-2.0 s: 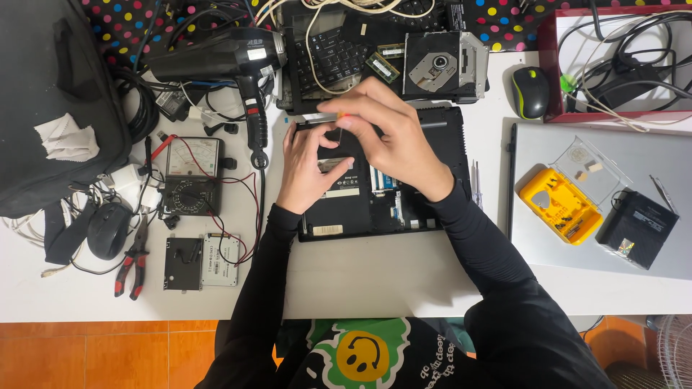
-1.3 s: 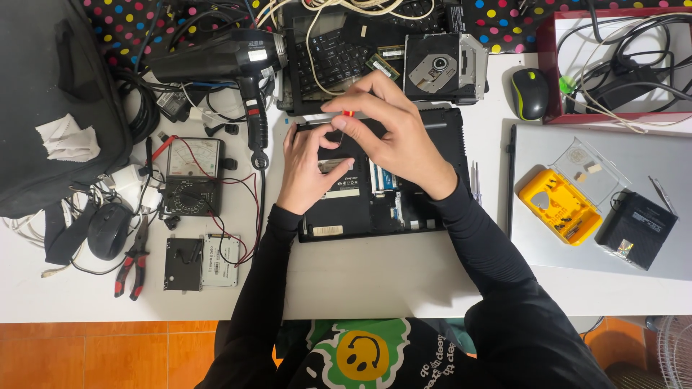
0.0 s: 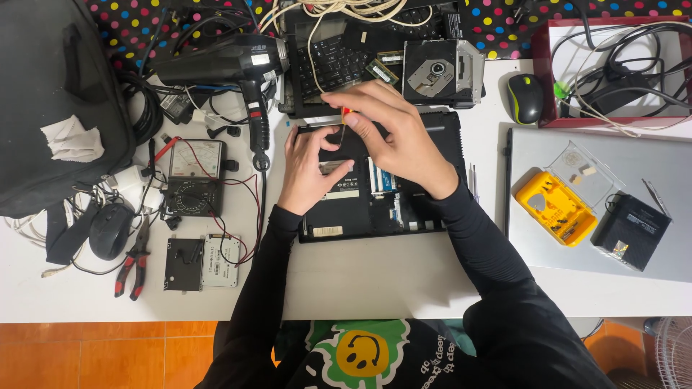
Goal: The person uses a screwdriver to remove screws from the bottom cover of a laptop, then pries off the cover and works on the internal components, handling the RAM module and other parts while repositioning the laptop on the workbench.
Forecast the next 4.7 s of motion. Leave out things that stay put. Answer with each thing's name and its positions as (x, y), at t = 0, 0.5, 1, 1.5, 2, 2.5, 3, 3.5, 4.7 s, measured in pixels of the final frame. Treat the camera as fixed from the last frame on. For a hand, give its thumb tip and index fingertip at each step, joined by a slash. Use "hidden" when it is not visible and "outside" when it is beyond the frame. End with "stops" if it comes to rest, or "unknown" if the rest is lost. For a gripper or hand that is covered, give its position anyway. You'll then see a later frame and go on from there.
black laptop: (377, 174) (377, 174) (377, 174) (377, 174) (377, 174) (377, 174) (377, 174) (384, 173) (376, 189)
yellow and red screwdriver: (346, 115) (343, 116) (344, 120) (347, 114) (347, 111) (345, 111) (508, 131) (506, 216) (503, 221)
left hand: (350, 163)/(333, 129) (350, 164)/(335, 130) (350, 164)/(334, 130) (350, 163)/(333, 129) (350, 165)/(334, 131) (348, 164)/(332, 129) (348, 163)/(330, 129) (314, 157)/(293, 135) (322, 193)/(325, 187)
right hand: (342, 122)/(328, 99) (339, 125)/(324, 100) (337, 131)/(326, 107) (342, 126)/(331, 98) (347, 117)/(334, 89) (349, 108)/(341, 83) (521, 143)/(545, 146) (499, 229)/(500, 223) (449, 204)/(464, 188)

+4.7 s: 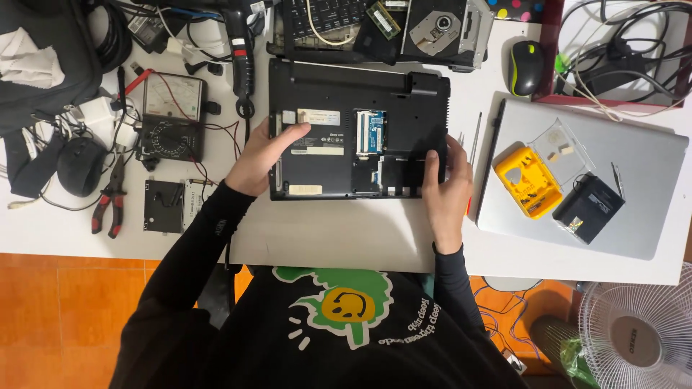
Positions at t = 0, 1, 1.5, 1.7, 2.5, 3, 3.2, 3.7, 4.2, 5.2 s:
black laptop: (360, 132) (390, 110) (392, 86) (394, 89) (393, 82) (413, 91) (359, 94) (346, 111) (348, 110) (367, 133)
yellow and red screwdriver: (471, 173) (471, 173) (471, 173) (471, 173) (471, 173) (471, 173) (471, 173) (471, 173) (498, 159) (542, 165)
left hand: (302, 128)/(305, 123) (335, 203)/(352, 149) (382, 192)/(422, 179) (374, 182)/(408, 167) (337, 187)/(357, 180) (342, 194)/(321, 167) (310, 154)/(277, 116) (297, 138)/(270, 87) (308, 115)/(285, 91) (328, 126)/(290, 107)
right hand: (433, 152)/(451, 137) (409, 83)/(428, 37) (397, 109)/(408, 65) (392, 118)/(399, 76) (370, 156)/(369, 132) (423, 130)/(392, 110) (428, 171)/(431, 131) (435, 112)/(442, 106) (480, 170)/(495, 157) (550, 168)/(562, 172)

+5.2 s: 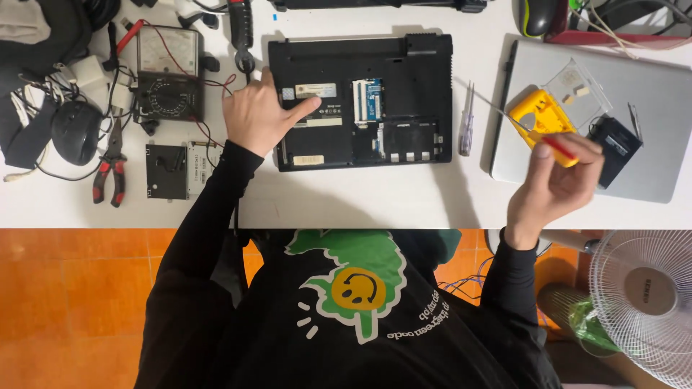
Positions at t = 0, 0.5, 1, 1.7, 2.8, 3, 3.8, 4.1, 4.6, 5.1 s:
yellow and red screwdriver: (536, 136) (338, 4) outside outside outside outside (257, 29) (236, 0) (287, 0) outside
left hand: (314, 107)/(272, 87) (336, 97)/(312, 70) (331, 93)/(310, 74) (334, 95)/(312, 78) (333, 99)/(309, 82) (330, 103)/(308, 86) (329, 100)/(308, 73) stops
right hand: (542, 140)/(553, 143) (402, 24)/outside (329, 38)/outside (312, 36)/outside (308, 28)/(296, 3) (289, 38)/(287, 13) (271, 54)/(257, 32) (265, 29)/(244, 9) (297, 25)/(264, 8) (288, 25)/(270, 1)

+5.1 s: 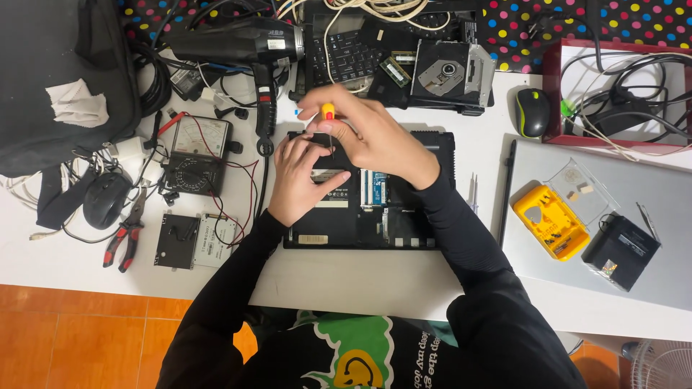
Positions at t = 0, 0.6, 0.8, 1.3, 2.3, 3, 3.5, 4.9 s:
yellow and red screwdriver: (329, 118) (334, 119) (327, 110) (330, 121) (346, 119) (338, 106) (335, 111) (333, 101)
left hand: (347, 175)/(329, 154) (347, 174)/(329, 149) (348, 174)/(332, 146) (348, 174)/(332, 149) (347, 173)/(331, 146) (344, 171)/(328, 144) (316, 155)/(321, 142) (316, 145)/(319, 146)
right hand: (320, 124)/(307, 105) (322, 124)/(302, 101) (314, 123)/(303, 91) (323, 113)/(310, 95) (346, 96)/(338, 94) (321, 105)/(305, 91) (317, 116)/(312, 99) (326, 103)/(319, 88)

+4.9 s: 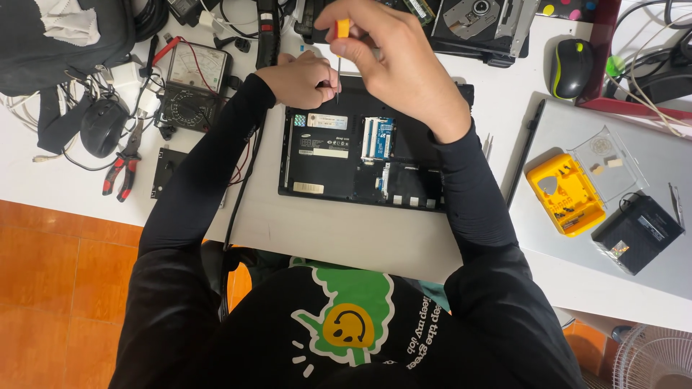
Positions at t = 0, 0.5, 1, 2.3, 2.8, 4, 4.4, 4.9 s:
yellow and red screwdriver: (342, 39) (328, 48) (330, 56) (328, 61) (337, 52) (337, 65) stops
right hand: (333, 41)/(326, 22) (336, 51)/(311, 40) (330, 61)/(307, 38) (330, 63)/(301, 45) (328, 54)/(313, 32) (334, 51)/(316, 35) (335, 53)/(320, 39) (331, 58)/(314, 37)

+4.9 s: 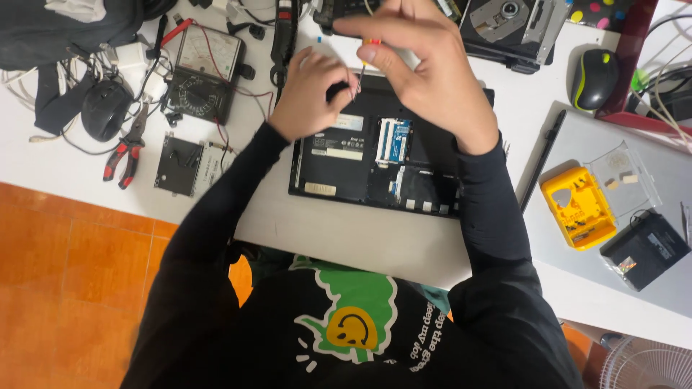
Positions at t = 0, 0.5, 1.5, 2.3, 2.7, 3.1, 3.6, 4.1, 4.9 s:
yellow and red screwdriver: (367, 58) (344, 44) (348, 32) (347, 28) (349, 30) (359, 32) (362, 31) (345, 38) (337, 77)
left hand: (348, 93)/(349, 94) (350, 114)/(357, 86) (350, 112)/(357, 88) (352, 115)/(357, 90) (353, 114)/(358, 89) stops
right hand: (362, 53)/(348, 30) (338, 49)/(334, 23) (341, 43)/(346, 17) (352, 13)/outside (348, 23)/outside (361, 24)/(368, 10) (368, 20)/(368, 8) (346, 31)/(352, 12) (346, 81)/(348, 53)

